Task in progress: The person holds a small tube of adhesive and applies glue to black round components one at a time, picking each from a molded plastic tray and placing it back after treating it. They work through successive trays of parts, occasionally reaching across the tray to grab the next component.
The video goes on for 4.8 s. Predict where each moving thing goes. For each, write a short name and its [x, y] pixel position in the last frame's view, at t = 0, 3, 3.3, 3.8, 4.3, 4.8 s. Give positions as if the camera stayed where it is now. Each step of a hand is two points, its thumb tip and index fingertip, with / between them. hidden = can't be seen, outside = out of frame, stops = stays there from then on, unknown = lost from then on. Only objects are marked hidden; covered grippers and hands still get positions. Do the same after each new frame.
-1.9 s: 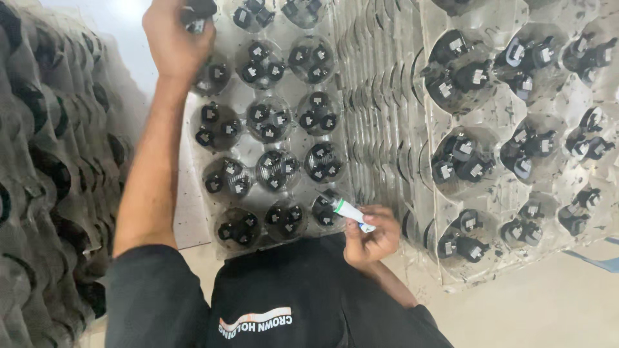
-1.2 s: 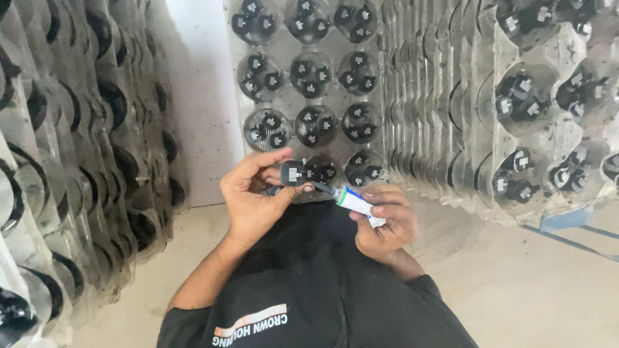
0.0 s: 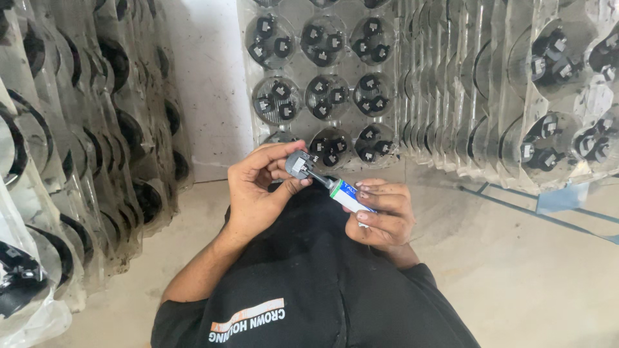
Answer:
white and blue adhesive tube: [348, 196] [387, 133] [389, 141] [396, 144] [389, 183] [372, 189]
black round component: hidden hidden outside [320, 106] [334, 148] [322, 158]
left hand: [306, 178]/[300, 145] outside outside [335, 111]/[328, 89] [336, 156]/[334, 128] [321, 169]/[322, 138]
right hand: [349, 202]/[363, 210] [385, 142]/[404, 138] [389, 147]/[408, 145] [394, 153]/[418, 150] [386, 183]/[412, 191] [375, 191]/[390, 202]

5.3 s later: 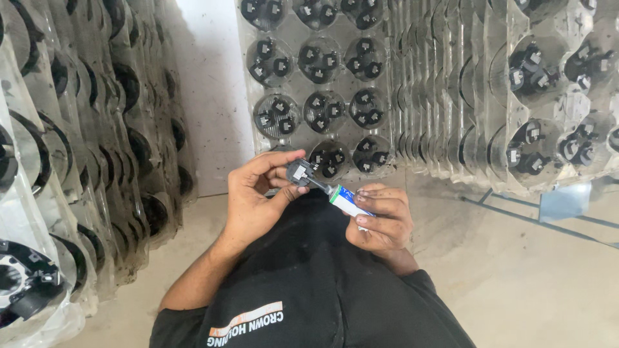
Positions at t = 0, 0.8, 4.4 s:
white and blue adhesive tube: [347, 201] [354, 194] [395, 161]
black round component: [300, 172] [315, 169] hidden
left hand: [301, 186]/[301, 154] [315, 183]/[315, 153] outside
right hand: [352, 207]/[362, 214] [357, 199]/[373, 208] [395, 166]/[414, 162]

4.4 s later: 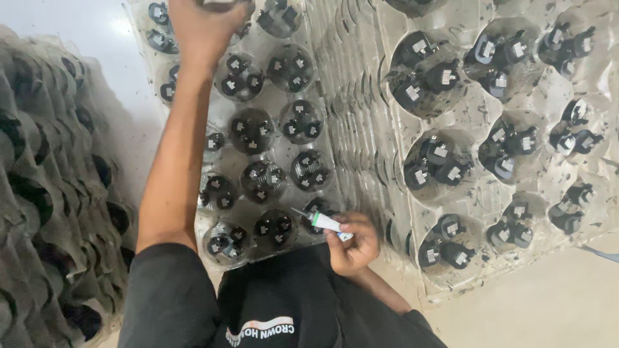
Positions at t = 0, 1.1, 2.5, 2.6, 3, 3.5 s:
white and blue adhesive tube: [327, 223] [285, 291] [281, 295] [282, 291] [282, 288] [303, 280]
black round component: [221, 3] [231, 268] [244, 271] [248, 271] [243, 269] [237, 236]
left hand: outside [239, 277]/[227, 251] [243, 287]/[246, 254] [245, 288]/[249, 255] [236, 283]/[246, 252] [231, 249]/[236, 225]
right hand: [329, 228]/[345, 225] [285, 308]/[297, 310] [284, 294]/[295, 314] [286, 293]/[295, 312] [287, 287]/[293, 306] [300, 276]/[319, 289]

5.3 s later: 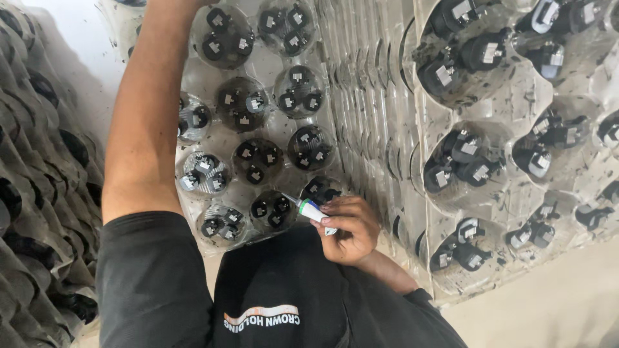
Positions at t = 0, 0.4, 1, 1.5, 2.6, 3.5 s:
white and blue adhesive tube: [315, 214] [328, 216] [301, 241] [279, 258] [282, 263] [291, 255]
black round component: hidden hidden [234, 208] [222, 233] [234, 231] [250, 235]
right hand: [315, 219]/[328, 220] [328, 220]/[348, 219] [296, 235]/[319, 246] [283, 249]/[293, 274] [287, 265]/[295, 279] [296, 256]/[302, 273]

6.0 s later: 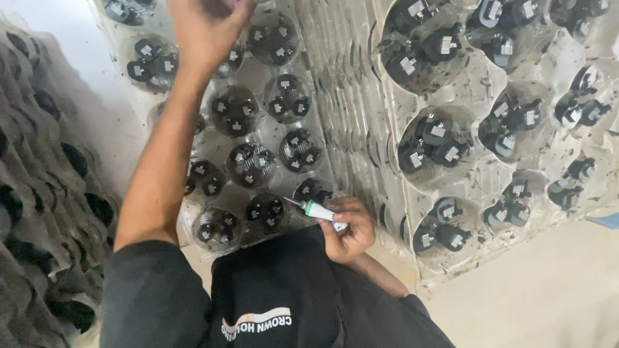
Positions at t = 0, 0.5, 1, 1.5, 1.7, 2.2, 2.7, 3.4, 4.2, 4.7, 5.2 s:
white and blue adhesive tube: [322, 213] [309, 194] [311, 240] [281, 277] [280, 281] [274, 280] [277, 277] [283, 269] [287, 262] [316, 239] [304, 214]
black round component: [221, 5] [201, 183] [192, 249] [216, 263] [216, 265] [222, 256] [227, 246] [242, 257] [238, 237] [235, 43] hidden
left hand: outside [214, 196]/[191, 184] [211, 255]/[184, 235] [224, 269]/[208, 245] [224, 272]/[207, 248] [230, 266]/[215, 238] [235, 257]/[220, 227] [236, 274]/[242, 240] [230, 250]/[237, 222] [241, 54]/[225, 31] outside
right hand: [322, 215]/[338, 215] [309, 207]/[329, 197] [305, 248]/[333, 243] [282, 272]/[298, 294] [280, 277]/[294, 297] [274, 292]/[286, 298] [280, 282]/[287, 294] [286, 268]/[297, 289] [294, 259]/[304, 278] [315, 240]/[329, 249] [309, 215]/[312, 217]

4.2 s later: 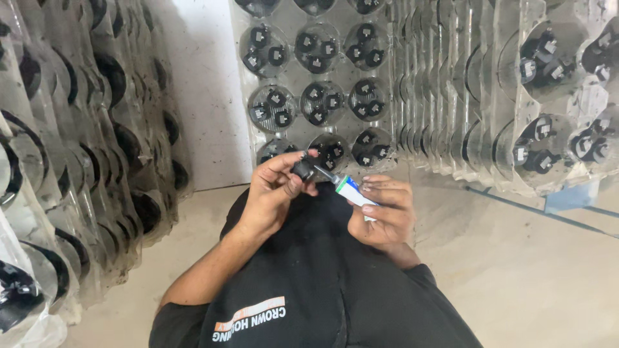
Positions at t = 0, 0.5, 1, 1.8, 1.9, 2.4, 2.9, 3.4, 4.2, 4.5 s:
white and blue adhesive tube: [353, 193] [380, 179] [362, 162] [353, 159] [356, 159] [358, 163] [373, 170] [354, 196] [338, 200] [338, 201]
black round component: [305, 167] outside hidden hidden hidden hidden hidden hidden hidden hidden
black round component: hidden hidden hidden outside outside outside [295, 131] [295, 163] [289, 171] [288, 170]
left hand: [298, 177]/[304, 154] [320, 10]/outside outside outside outside [337, 2]/outside [309, 140]/[294, 113] [306, 174]/[295, 140] [291, 183]/[288, 151] [292, 182]/[287, 151]
right hand: [357, 195]/[373, 206] [377, 182]/[394, 188] [364, 166]/[372, 165] [361, 171]/[366, 161] [361, 170]/[367, 161] [358, 168]/[373, 168] [367, 176]/[392, 176] [347, 195]/[374, 205] [340, 198]/[353, 211] [342, 205]/[352, 214]

